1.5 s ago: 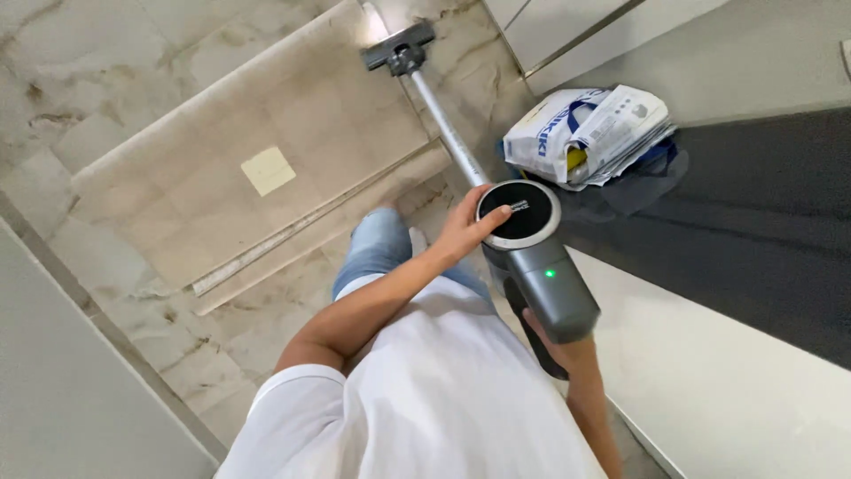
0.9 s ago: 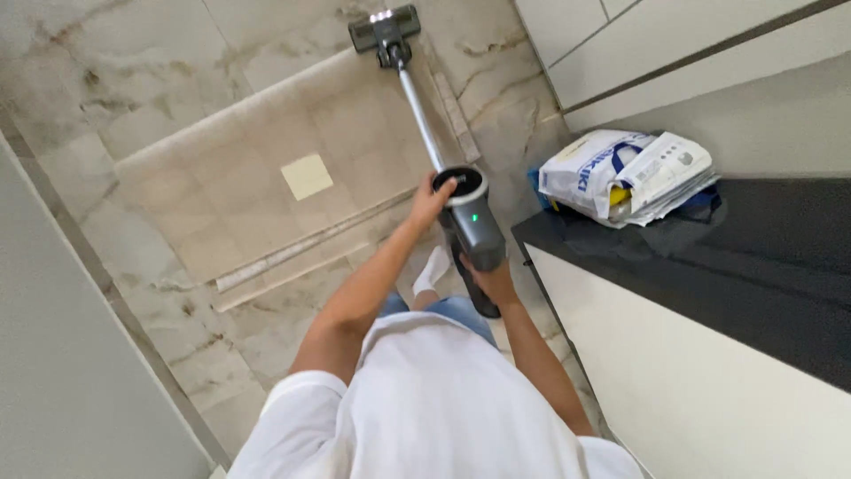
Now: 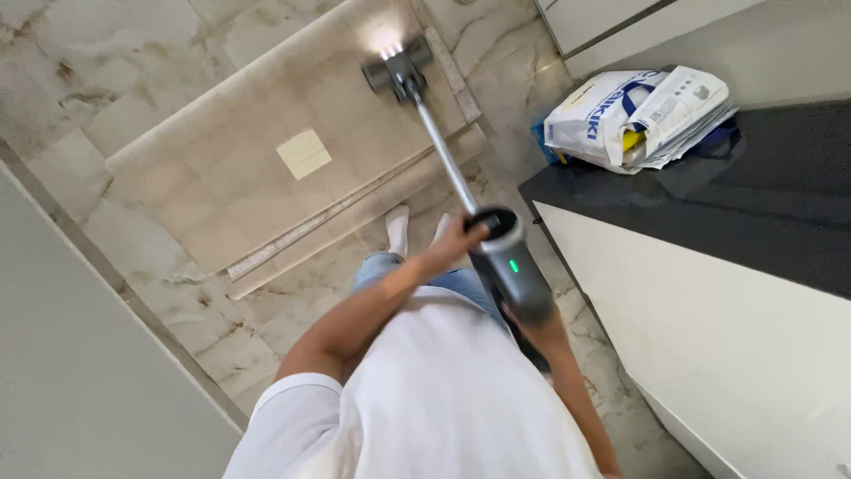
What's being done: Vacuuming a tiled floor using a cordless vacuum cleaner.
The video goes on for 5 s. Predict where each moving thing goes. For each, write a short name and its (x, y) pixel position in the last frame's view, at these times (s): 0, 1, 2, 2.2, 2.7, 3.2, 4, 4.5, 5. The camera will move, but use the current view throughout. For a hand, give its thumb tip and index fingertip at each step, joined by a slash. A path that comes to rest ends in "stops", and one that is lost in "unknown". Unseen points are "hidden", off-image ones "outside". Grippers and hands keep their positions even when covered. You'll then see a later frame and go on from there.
grey cordless stick vacuum cleaner: (492, 229) (564, 284) (492, 196) (521, 230) (459, 130) (442, 101) (350, 171) (440, 126) (396, 167)
left hand: (487, 230)/(478, 227) (549, 277)/(537, 265) (472, 198)/(468, 193) (502, 235)/(497, 227) (454, 150)/(444, 144) (442, 126)/(431, 125) (354, 195)/(350, 188) (451, 150)/(441, 142) (402, 183)/(395, 177)
right hand: (504, 308)/(518, 291) (606, 349)/(607, 324) (548, 269)/(541, 247) (594, 283)/(584, 261) (546, 150)/(540, 134) (541, 99)/(520, 93) (428, 153)/(417, 137) (531, 110)/(510, 92) (480, 158)/(467, 139)

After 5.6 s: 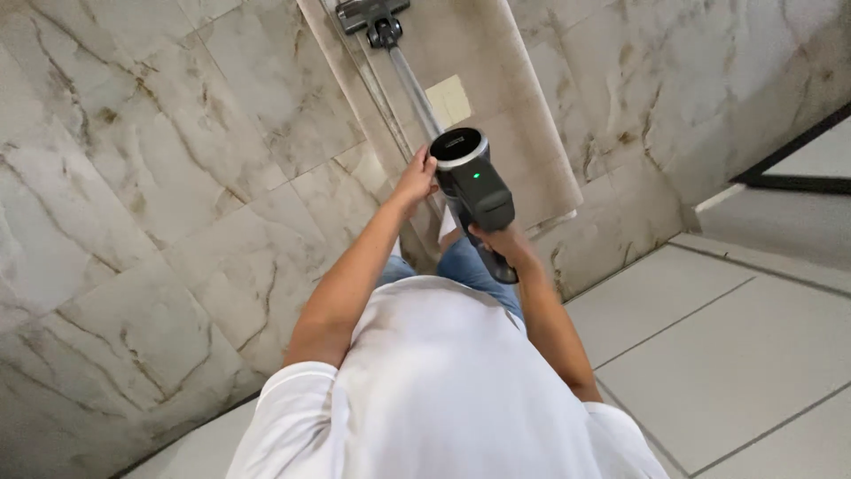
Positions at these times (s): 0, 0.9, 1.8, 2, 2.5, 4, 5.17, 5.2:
grey cordless stick vacuum cleaner: (457, 149) (458, 33) (470, 78) (503, 151) (473, 90) (420, 270) (375, 274) (371, 272)
left hand: (435, 159)/(429, 149) (446, 58)/(428, 46) (461, 101)/(450, 95) (488, 173)/(482, 164) (454, 98)/(444, 74) (407, 275)/(410, 243) (348, 281)/(357, 255) (345, 282)/(354, 257)
right hand: (469, 228)/(479, 233) (473, 114)/(488, 124) (491, 157)/(502, 145) (520, 234)/(533, 213) (450, 162)/(454, 174) (463, 354)/(471, 334) (380, 347)/(392, 346) (378, 348)/(391, 345)

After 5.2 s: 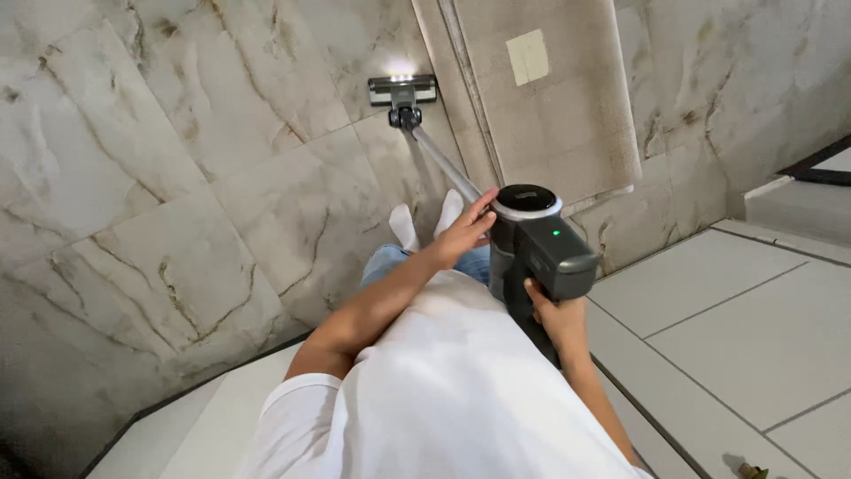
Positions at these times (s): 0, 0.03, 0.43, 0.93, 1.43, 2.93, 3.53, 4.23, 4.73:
grey cordless stick vacuum cleaner: (523, 208) (520, 205) (462, 119) outside outside outside outside outside outside
left hand: (492, 213)/(494, 190) (491, 214)/(493, 190) (446, 136)/(435, 113) outside outside outside outside outside outside
right hand: (526, 281)/(533, 281) (525, 281)/(533, 280) (470, 194)/(484, 181) (429, 3)/(443, 8) outside outside outside outside outside

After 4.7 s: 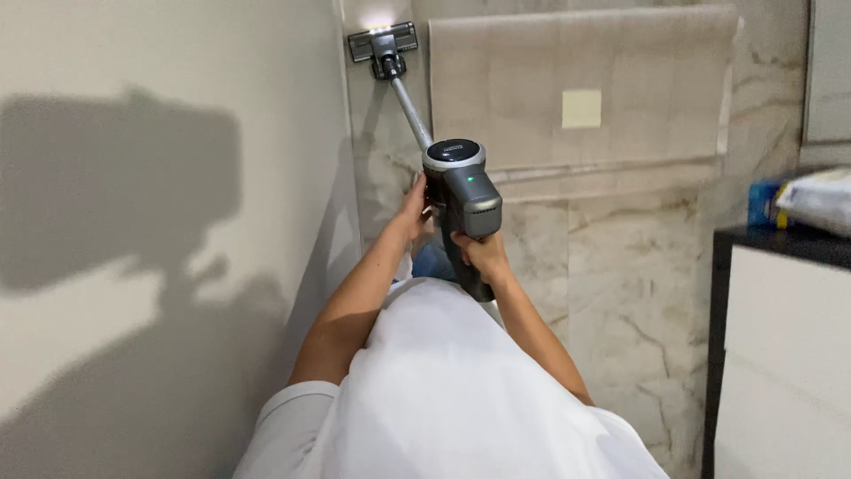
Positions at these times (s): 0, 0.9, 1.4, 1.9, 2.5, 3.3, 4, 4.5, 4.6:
grey cordless stick vacuum cleaner: (453, 158) (475, 8) outside outside outside outside outside outside outside
left hand: (422, 172)/(436, 178) (448, 16)/(456, 42) outside outside outside outside outside outside outside
right hand: (453, 236)/(458, 237) (476, 74)/(481, 81) outside outside outside outside outside outside outside

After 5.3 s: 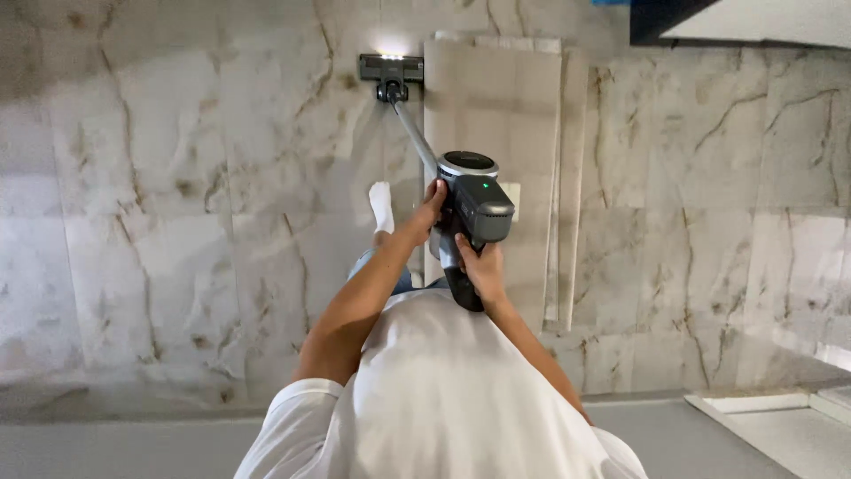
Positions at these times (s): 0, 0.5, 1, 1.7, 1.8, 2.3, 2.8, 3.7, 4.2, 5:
grey cordless stick vacuum cleaner: (465, 170) (454, 42) outside outside outside outside outside outside outside outside
left hand: (441, 180)/(442, 177) (430, 52)/(437, 64) outside/(461, 19) outside outside outside outside outside outside outside
right hand: (459, 233)/(468, 231) (442, 105)/(450, 102) (507, 25)/(508, 14) outside outside outside outside outside outside outside

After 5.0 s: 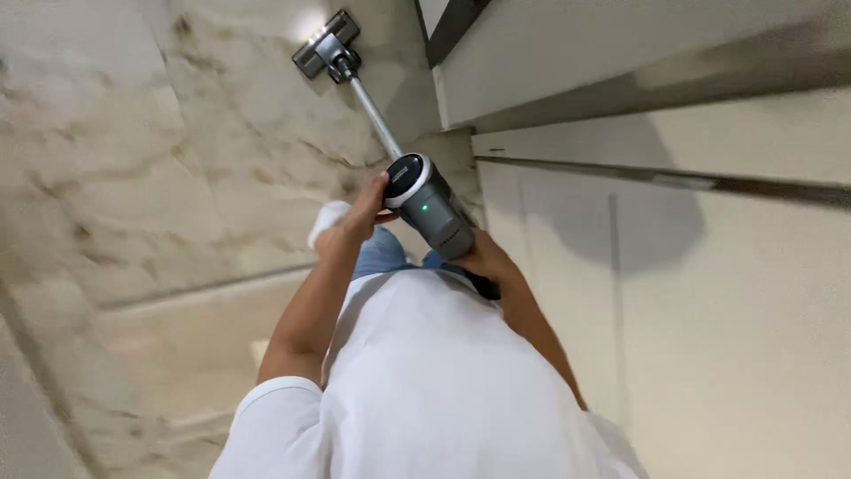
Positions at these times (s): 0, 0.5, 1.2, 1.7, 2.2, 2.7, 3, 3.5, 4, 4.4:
grey cordless stick vacuum cleaner: (407, 181) (443, 210) (454, 258) (283, 214) (269, 226) (152, 212) (200, 309) (131, 233) (133, 283) (88, 255)
left hand: (384, 175)/(394, 182) (417, 217)/(428, 216) (445, 266)/(453, 258) (283, 226)/(285, 221) (335, 253)/(316, 246) (213, 245)/(225, 232) (273, 347)/(287, 334) (202, 266)/(200, 262) (202, 265)/(197, 292) (165, 232)/(155, 265)
right hand: (444, 263)/(446, 237) (507, 275)/(503, 255) (534, 309)/(533, 290) (351, 237)/(348, 215) (345, 252)/(329, 236) (224, 226)/(216, 203) (208, 299)/(218, 277) (134, 221)/(149, 212) (124, 253)/(151, 251) (69, 228)/(109, 232)

